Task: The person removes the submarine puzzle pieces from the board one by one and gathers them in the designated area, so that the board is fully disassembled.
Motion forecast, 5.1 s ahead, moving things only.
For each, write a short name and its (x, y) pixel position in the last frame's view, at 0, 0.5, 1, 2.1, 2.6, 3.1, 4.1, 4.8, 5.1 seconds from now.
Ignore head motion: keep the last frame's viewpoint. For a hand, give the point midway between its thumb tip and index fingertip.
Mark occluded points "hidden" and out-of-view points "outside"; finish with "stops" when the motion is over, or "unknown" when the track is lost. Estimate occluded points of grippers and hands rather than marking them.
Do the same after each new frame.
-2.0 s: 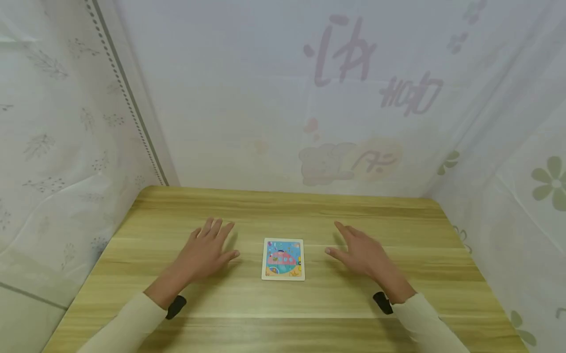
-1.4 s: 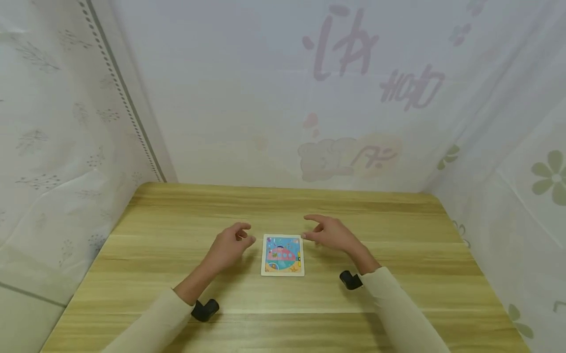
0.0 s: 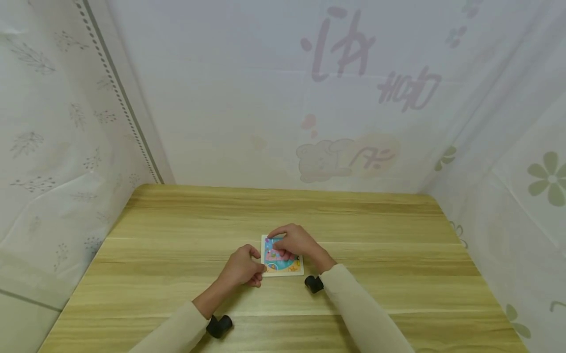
blue and purple puzzle piece: (270, 243) (269, 238) (269, 239) (270, 237) (270, 236) (272, 236) (281, 230) (332, 224) (332, 228)
right hand: (264, 245) (264, 240) (262, 241) (263, 238) (264, 237) (265, 238) (278, 226) (329, 220) (329, 223)

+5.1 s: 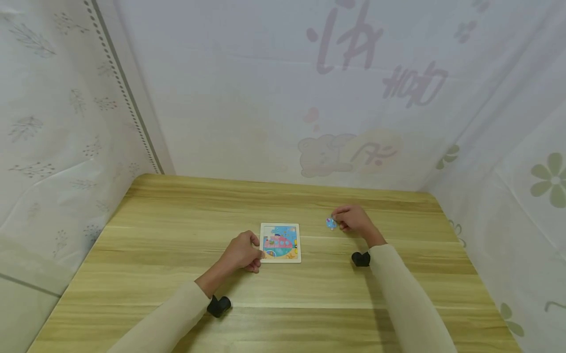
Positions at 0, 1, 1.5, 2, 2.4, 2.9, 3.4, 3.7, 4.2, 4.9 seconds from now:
right hand: (328, 218) (296, 215) (274, 227) (267, 233) (267, 235) (268, 234) (266, 235) (266, 229) (272, 228) (279, 222)

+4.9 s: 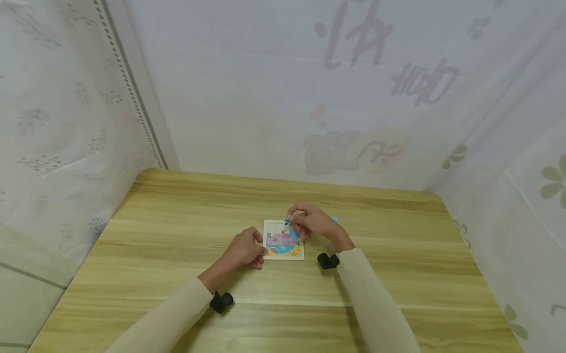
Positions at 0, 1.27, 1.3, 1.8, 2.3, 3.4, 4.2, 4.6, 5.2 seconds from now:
blue puzzle piece with dark spot: (288, 221) (354, 223) stops
light blue corner puzzle piece: (295, 229) (295, 229) (295, 229) (295, 229) (295, 229) (295, 229) (295, 229) (296, 228) (307, 221)
right hand: (283, 219) (348, 220) (348, 220) (347, 220) (346, 209) (292, 218) (288, 230) (288, 233) (300, 228)

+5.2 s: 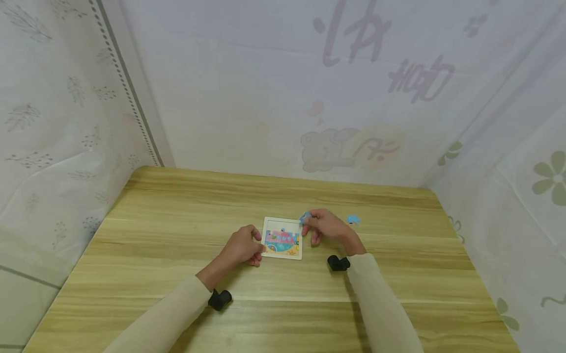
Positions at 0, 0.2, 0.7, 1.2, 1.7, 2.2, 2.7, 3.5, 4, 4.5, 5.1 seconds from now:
light blue corner puzzle piece: (305, 218) (316, 212) (357, 211) (379, 220) (374, 223) stops
right hand: (298, 225) (310, 218) (353, 215) (375, 223) (371, 228) (370, 227) (363, 213) (296, 214) (268, 234) (262, 236) (265, 237)

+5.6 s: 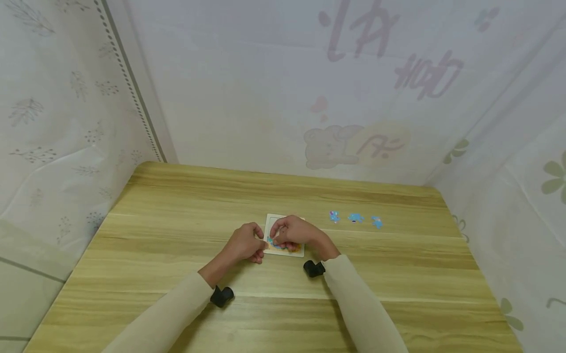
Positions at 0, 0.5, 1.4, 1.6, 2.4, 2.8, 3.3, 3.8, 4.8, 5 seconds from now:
pink and blue puzzle piece: (275, 235) (283, 233) (290, 231) (304, 226) (338, 235) stops
right hand: (266, 242) (271, 238) (286, 234) (305, 233) (338, 240) (337, 240) (336, 239) (334, 226) (281, 233) (280, 234)

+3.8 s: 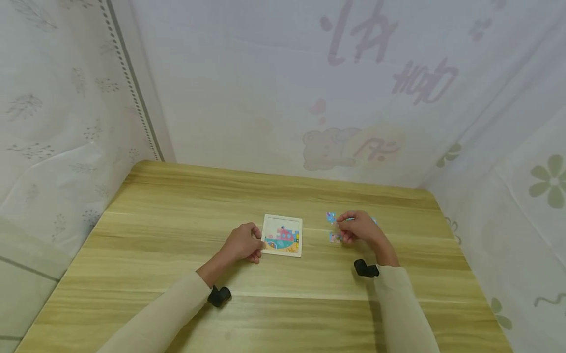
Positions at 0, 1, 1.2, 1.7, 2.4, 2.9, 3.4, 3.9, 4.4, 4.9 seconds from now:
pink puzzle piece: (283, 234) (283, 234) (283, 235) (283, 235) (285, 233) (285, 232) (286, 233) (295, 230) (337, 231) (358, 238)
right hand: (331, 226) (279, 233) (277, 234) (276, 235) (279, 234) (279, 235) (278, 235) (293, 233) (333, 231) (352, 239)

